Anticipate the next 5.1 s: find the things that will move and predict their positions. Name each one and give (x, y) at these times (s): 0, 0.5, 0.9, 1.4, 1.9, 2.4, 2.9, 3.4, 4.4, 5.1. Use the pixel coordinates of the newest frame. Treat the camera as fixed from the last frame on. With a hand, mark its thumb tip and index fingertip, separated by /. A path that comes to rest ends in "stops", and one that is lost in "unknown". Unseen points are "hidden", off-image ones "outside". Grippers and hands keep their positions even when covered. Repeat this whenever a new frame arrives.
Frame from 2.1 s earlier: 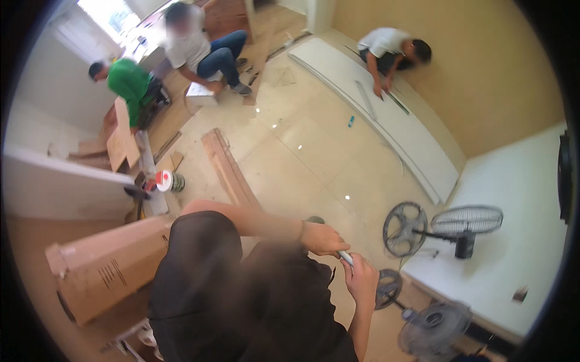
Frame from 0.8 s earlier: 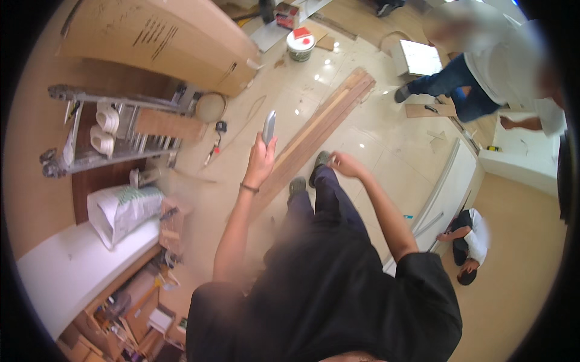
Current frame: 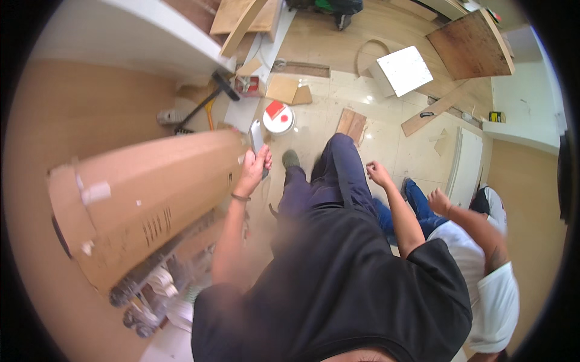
silver utility knife: (258, 148) outside outside outside outside outside outside outside outside outside
left hand: (266, 148)/(268, 153) outside/(371, 0) outside outside outside outside outside outside outside outside
right hand: (367, 166)/(367, 165) (394, 106)/(394, 108) outside outside outside outside outside outside outside outside

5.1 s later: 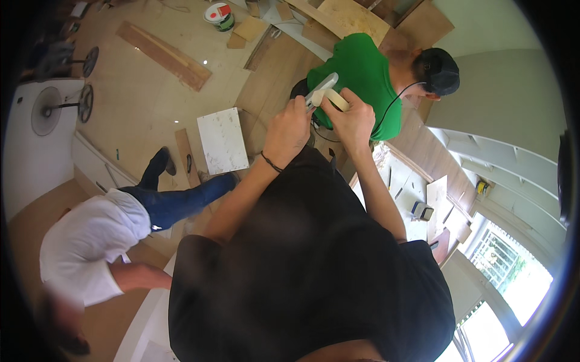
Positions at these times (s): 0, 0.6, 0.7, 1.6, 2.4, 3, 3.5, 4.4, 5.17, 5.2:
silver utility knife: (318, 91) (305, 69) (300, 63) (285, 43) outside outside outside outside outside outside
roll of masking tape: (334, 101) (328, 84) (320, 72) (291, 35) outside outside outside outside outside outside
left hand: (312, 111)/(301, 107) (303, 81)/(292, 77) (298, 76)/(288, 72) (274, 51)/(271, 43) outside (212, 3)/outside outside outside outside outside
right hand: (322, 96)/(339, 106) (330, 79)/(332, 83) (320, 69)/(326, 73) (294, 28)/(296, 27) outside outside outside outside outside outside

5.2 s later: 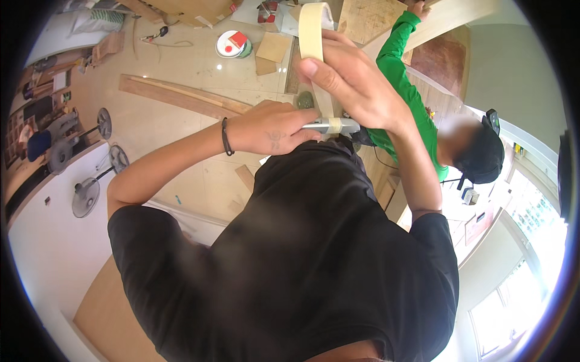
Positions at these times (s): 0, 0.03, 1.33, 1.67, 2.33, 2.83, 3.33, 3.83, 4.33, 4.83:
silver utility knife: (326, 126) (323, 124) (344, 82) (359, 136) (314, 56) (323, 46) (340, 78) (352, 83) (375, 109) (385, 97)
roll of masking tape: (315, 34) (311, 35) (339, 124) (364, 81) (406, 77) (367, 121) (373, 114) (377, 116) (379, 120) (392, 118)
left hand: (314, 137)/(305, 126) (315, 133)/(305, 122) (335, 102)/(316, 89) (346, 145)/(336, 128) (311, 64)/(297, 63) (323, 51)/(310, 63) (345, 86)/(340, 91) (351, 84)/(349, 91) (382, 90)/(371, 124) (381, 114)/(392, 88)
right hand: (301, 75)/(301, 68) (301, 82)/(300, 76) (347, 131)/(328, 110) (359, 57)/(331, 57) (399, 93)/(383, 118) (382, 106)/(369, 88) (361, 103)/(358, 101) (369, 102)/(369, 109) (376, 118)/(373, 107) (387, 108)/(398, 92)

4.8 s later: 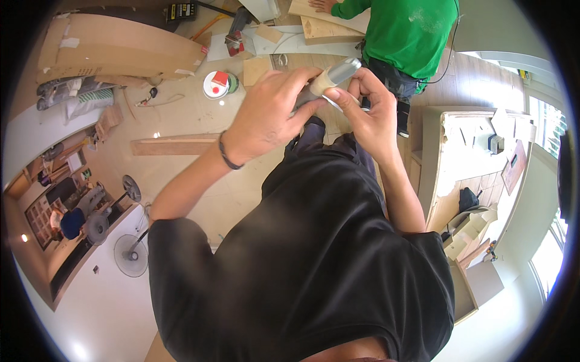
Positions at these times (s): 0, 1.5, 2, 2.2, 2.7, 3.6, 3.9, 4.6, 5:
silver utility knife: (320, 85) (312, 54) (324, 92) (323, 117) (316, 107) (321, 66) (300, 63) (285, 57) (232, 46)
roll of masking tape: (339, 101) (330, 82) (333, 105) (315, 87) (361, 87) (310, 40) (337, 85) (306, 107) (338, 138)
left hand: (322, 103)/(319, 75) (306, 72)/(311, 45) (313, 113)/(314, 96) (307, 134)/(311, 117) (307, 121)/(303, 102) (333, 75)/(318, 70) (316, 79)/(298, 66) (305, 68)/(281, 67) (247, 14)/(251, 39)
right hand: (327, 95)/(335, 73) (319, 86)/(322, 84) (332, 82)/(309, 85) (319, 68)/(307, 85) (362, 108)/(339, 126) (340, 100)/(333, 65) (307, 81)/(310, 62) (295, 77)/(300, 76) (339, 105)/(338, 104)

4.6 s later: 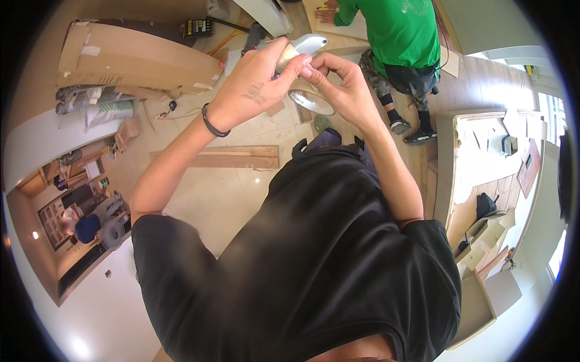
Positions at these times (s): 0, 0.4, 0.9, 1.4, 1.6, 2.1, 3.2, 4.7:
silver utility knife: (289, 56) (242, 46) (286, 76) (296, 71) (304, 67) (338, 93) (340, 85) (343, 81)
roll of masking tape: (311, 100) (339, 126) (337, 101) (348, 117) (348, 129) (346, 123) (388, 118) (398, 126)
left hand: (307, 64)/(287, 66) (253, 19)/(258, 41) (286, 50)/(298, 62) (287, 60)/(293, 55) (287, 66)/(287, 56) (334, 115)/(337, 98) (334, 91)/(338, 99) (328, 66)/(352, 103)
right hand: (299, 73)/(304, 74) (342, 97)/(342, 98) (333, 76)/(343, 61) (341, 91)/(352, 76) (354, 90)/(349, 94) (350, 96)/(344, 100) (427, 88)/(396, 86) (391, 106)/(388, 105)

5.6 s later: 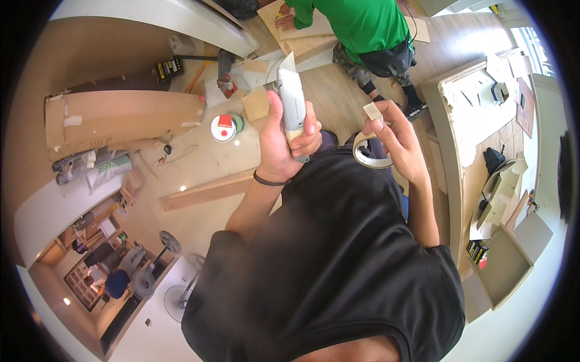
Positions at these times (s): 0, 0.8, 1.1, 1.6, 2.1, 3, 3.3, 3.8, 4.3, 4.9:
silver utility knife: (293, 110) (376, 105) (428, 117) (435, 129) (378, 129) (191, 194) (173, 186) (196, 187) (223, 196) (242, 183)
roll of masking tape: (374, 149) (433, 166) (465, 166) (477, 139) (482, 128) hidden hidden hidden hidden hidden
left hand: (264, 92)/(307, 132) (369, 89)/(376, 122) (428, 101)/(425, 130) (438, 118)/(431, 139) (371, 129)/(370, 134) (211, 265)/(212, 266) (208, 254)/(208, 257) (194, 254)/(193, 255) (186, 212)/(183, 214) (179, 198)/(178, 199)
right hand: (371, 119)/(369, 116) (418, 156)/(423, 152) (447, 147)/(449, 150) (464, 127)/(469, 129) (409, 123)/(405, 118) (181, 191)/(191, 199) (174, 192)/(178, 189) (192, 189)/(198, 185) (223, 199)/(225, 196) (239, 185)/(243, 179)

